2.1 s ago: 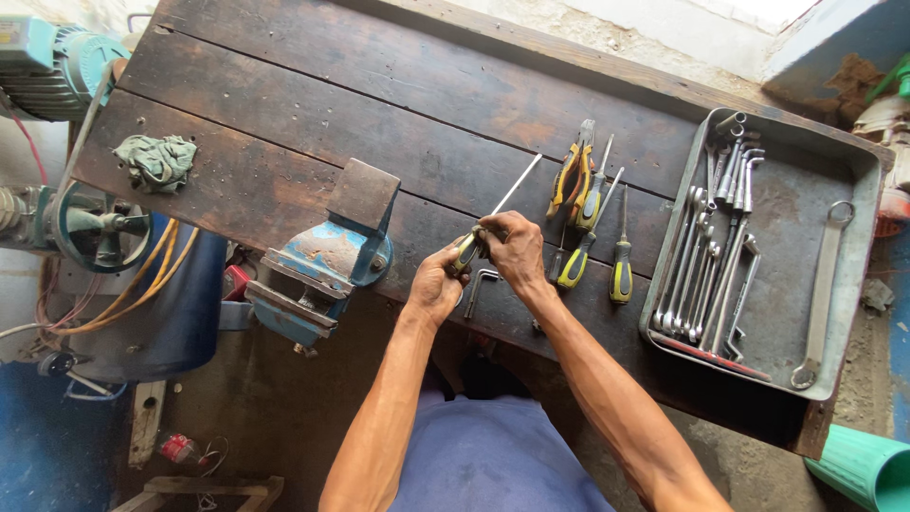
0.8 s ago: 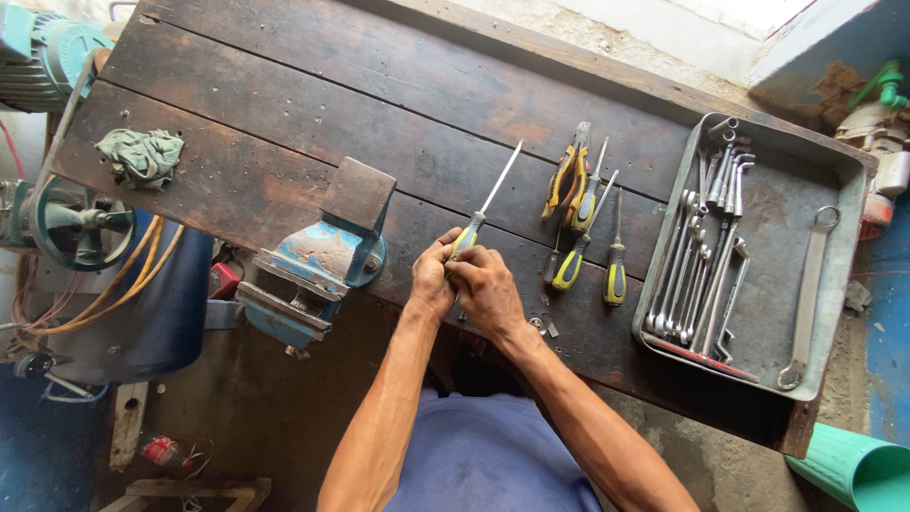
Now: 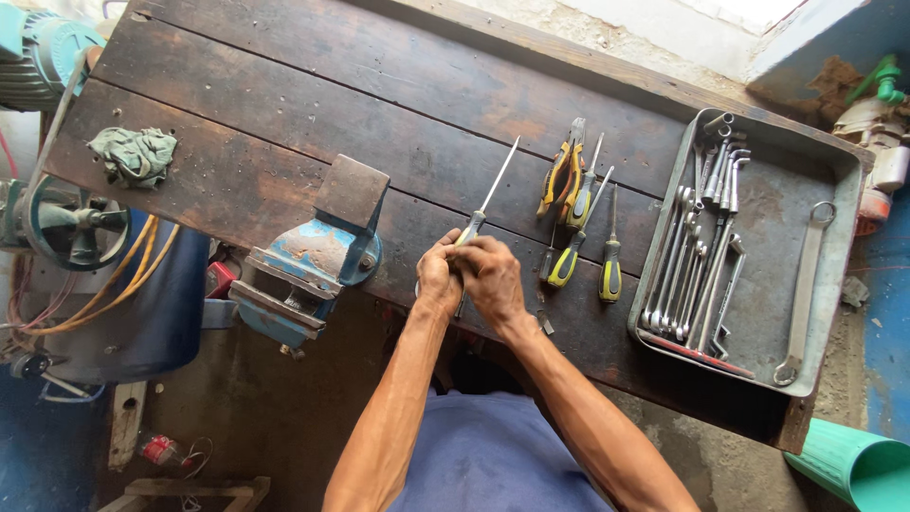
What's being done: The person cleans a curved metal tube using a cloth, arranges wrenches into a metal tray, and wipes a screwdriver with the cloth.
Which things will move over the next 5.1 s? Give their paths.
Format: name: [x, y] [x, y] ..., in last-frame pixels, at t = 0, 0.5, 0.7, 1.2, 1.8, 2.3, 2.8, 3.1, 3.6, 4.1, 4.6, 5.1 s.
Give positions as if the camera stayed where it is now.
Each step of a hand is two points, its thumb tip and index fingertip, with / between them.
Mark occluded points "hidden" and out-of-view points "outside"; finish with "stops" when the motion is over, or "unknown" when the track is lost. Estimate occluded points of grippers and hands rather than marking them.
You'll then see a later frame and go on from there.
small dirty olive cloth: [458, 262] [474, 227] [474, 226] [456, 251] [475, 235] [466, 252] [463, 263] [466, 261] [486, 232] [464, 254] [478, 230] [467, 244]
left hand: [452, 246]/[459, 228] [452, 246]/[461, 232] [453, 242]/[461, 231] [432, 238]/[459, 231] [441, 245]/[461, 232] [445, 246]/[461, 232] [445, 246]/[459, 234] [446, 247]/[458, 234] [452, 242]/[459, 235] [439, 245]/[454, 233] stops
right hand: [458, 259]/[455, 250] [472, 218]/[470, 214] [478, 219]/[475, 214] [457, 254]/[454, 250] [472, 236]/[469, 230] [467, 242]/[464, 238] [463, 257]/[459, 252] [463, 255]/[461, 245] [478, 232]/[489, 213] [458, 260]/[461, 243] [474, 230]/[471, 222] [473, 238]/[466, 231]

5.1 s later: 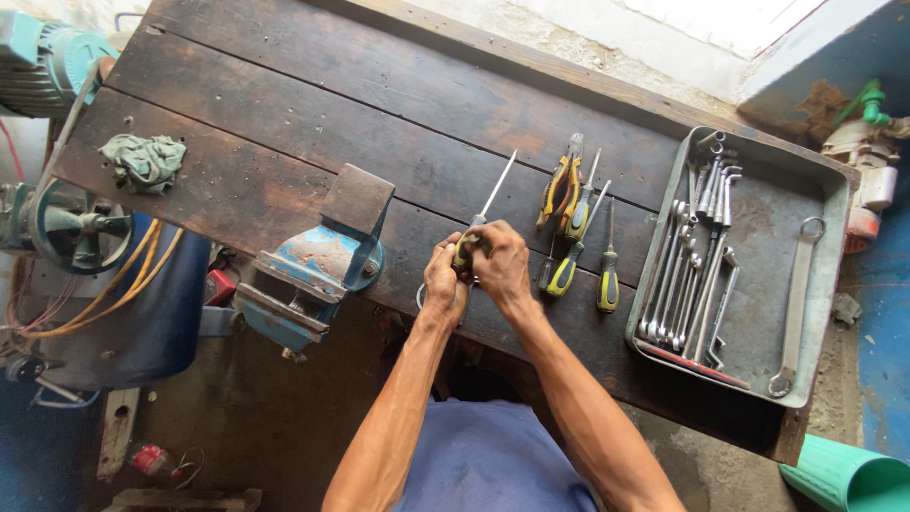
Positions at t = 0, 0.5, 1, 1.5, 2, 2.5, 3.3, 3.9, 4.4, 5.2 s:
small dirty olive cloth: [471, 247] [486, 233] [466, 248] [461, 260] [481, 233] [457, 243] [454, 249] [449, 245] [478, 228] [477, 223]
left hand: [446, 248]/[460, 238] [470, 255]/[463, 245] [470, 253]/[456, 234] [464, 252]/[453, 232] [462, 259]/[456, 232] [464, 250]/[446, 232] [463, 248]/[449, 230] [456, 246]/[446, 228] [459, 252]/[445, 232] [456, 250]/[429, 226]
right hand: [476, 242]/[469, 235] [483, 230]/[482, 218] [466, 246]/[463, 235] [459, 263]/[455, 255] [477, 231]/[474, 222] [462, 244]/[456, 228] [460, 257]/[447, 244] [457, 257]/[445, 244] [476, 232]/[464, 219] [472, 237]/[476, 206]

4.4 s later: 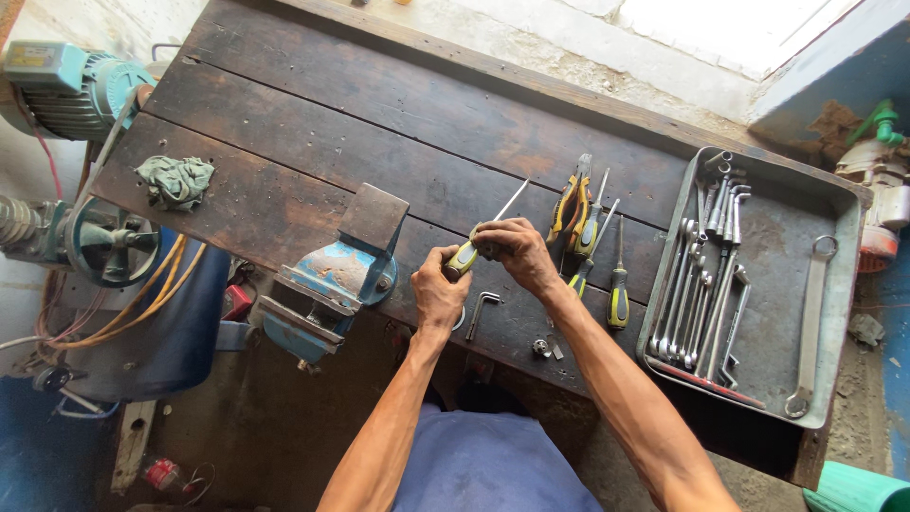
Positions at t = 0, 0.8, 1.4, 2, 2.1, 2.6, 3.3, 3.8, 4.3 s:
small dirty olive cloth: [489, 245] [488, 240] [477, 237] [454, 250] [453, 250] [474, 242] [451, 252] [461, 252] [474, 247]
left hand: [470, 268]/[457, 249] [467, 266]/[441, 243] [464, 258]/[445, 231] [454, 254]/[446, 232] [452, 256]/[444, 234] [457, 259]/[443, 240] [458, 257]/[443, 237] [461, 261]/[448, 240] [457, 265]/[446, 242]
right hand: [487, 249]/[476, 236] [483, 253]/[487, 224] [479, 248]/[469, 229] [461, 261]/[448, 243] [463, 260]/[450, 243] [475, 253]/[464, 236] [460, 263]/[444, 248] [467, 260]/[455, 245] [470, 256]/[458, 240]

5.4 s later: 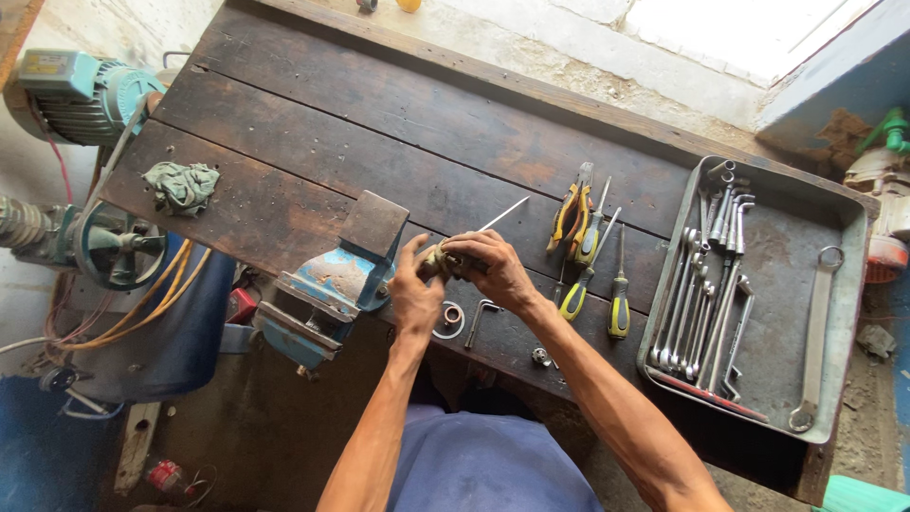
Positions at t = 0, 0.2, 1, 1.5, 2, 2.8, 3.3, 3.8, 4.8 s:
long screwdriver with yellow-black handle: [479, 232] [461, 244] [472, 242] stops
small dirty olive cloth: [448, 262] [466, 255] [492, 218] [509, 202] [479, 231] [510, 198] [467, 239] [503, 198] [497, 230]
left hand: [444, 271]/[424, 237] [430, 278]/[415, 257] [442, 283]/[434, 265] [445, 276]/[436, 262] [441, 278]/[434, 266] [440, 277]/[433, 266] [441, 276]/[434, 266] [444, 278]/[433, 268] [438, 272]/[442, 275]
right hand: [455, 270]/[444, 248] [462, 260]/[459, 239] [489, 214]/[489, 212] [506, 195]/[510, 192] [477, 227]/[478, 222] [509, 192]/[513, 188] [465, 238]/[467, 234] [504, 195]/[502, 194] [501, 213]/[504, 207]

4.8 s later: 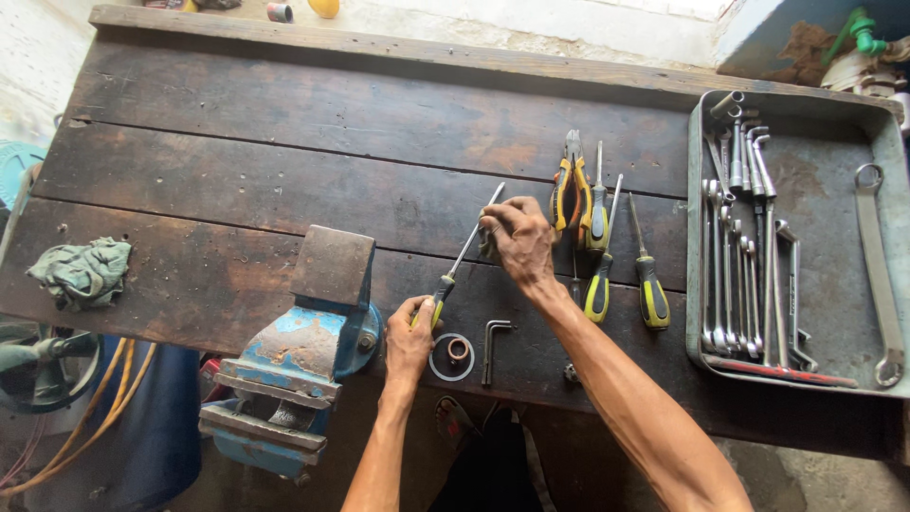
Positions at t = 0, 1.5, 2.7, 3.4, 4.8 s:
small dirty olive cloth: [488, 236] [490, 195] [492, 185] [467, 225] [461, 245]
left hand: [430, 300]/[435, 301] [448, 294]/[435, 283] stops
right hand: [489, 215]/[490, 207] [489, 186]/[483, 185] [495, 172]/[488, 170] [464, 234]/[458, 227] [454, 251]/[453, 245]

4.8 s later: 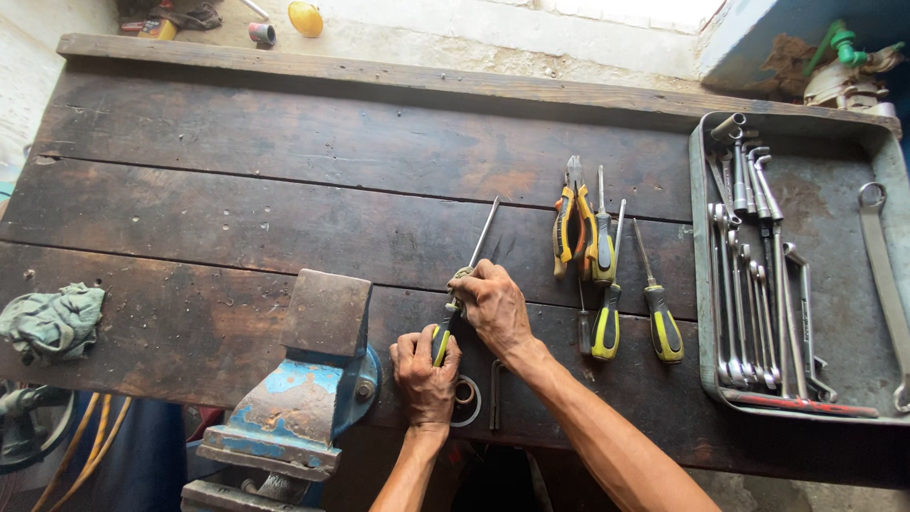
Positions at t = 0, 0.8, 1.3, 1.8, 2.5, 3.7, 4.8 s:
long screwdriver with yellow-black handle: [465, 282] [464, 280] [466, 278] [466, 282] [466, 282] [488, 281] [481, 346]
small dirty olive cloth: [462, 283] [474, 256] [471, 263] [493, 208] [490, 210] [485, 302] [502, 257]
left hand: [451, 339]/[434, 325] [451, 338]/[433, 326] [453, 337]/[436, 325] [454, 339]/[438, 328] [453, 338]/[437, 327] [470, 354]/[456, 344] [465, 435]/[458, 420]
right hand: [456, 290]/[453, 283] [473, 250]/[470, 246] [465, 267]/[463, 262] [503, 193]/[493, 193] [498, 199]/[487, 198] [495, 289]/[481, 290] [525, 224]/[490, 252]

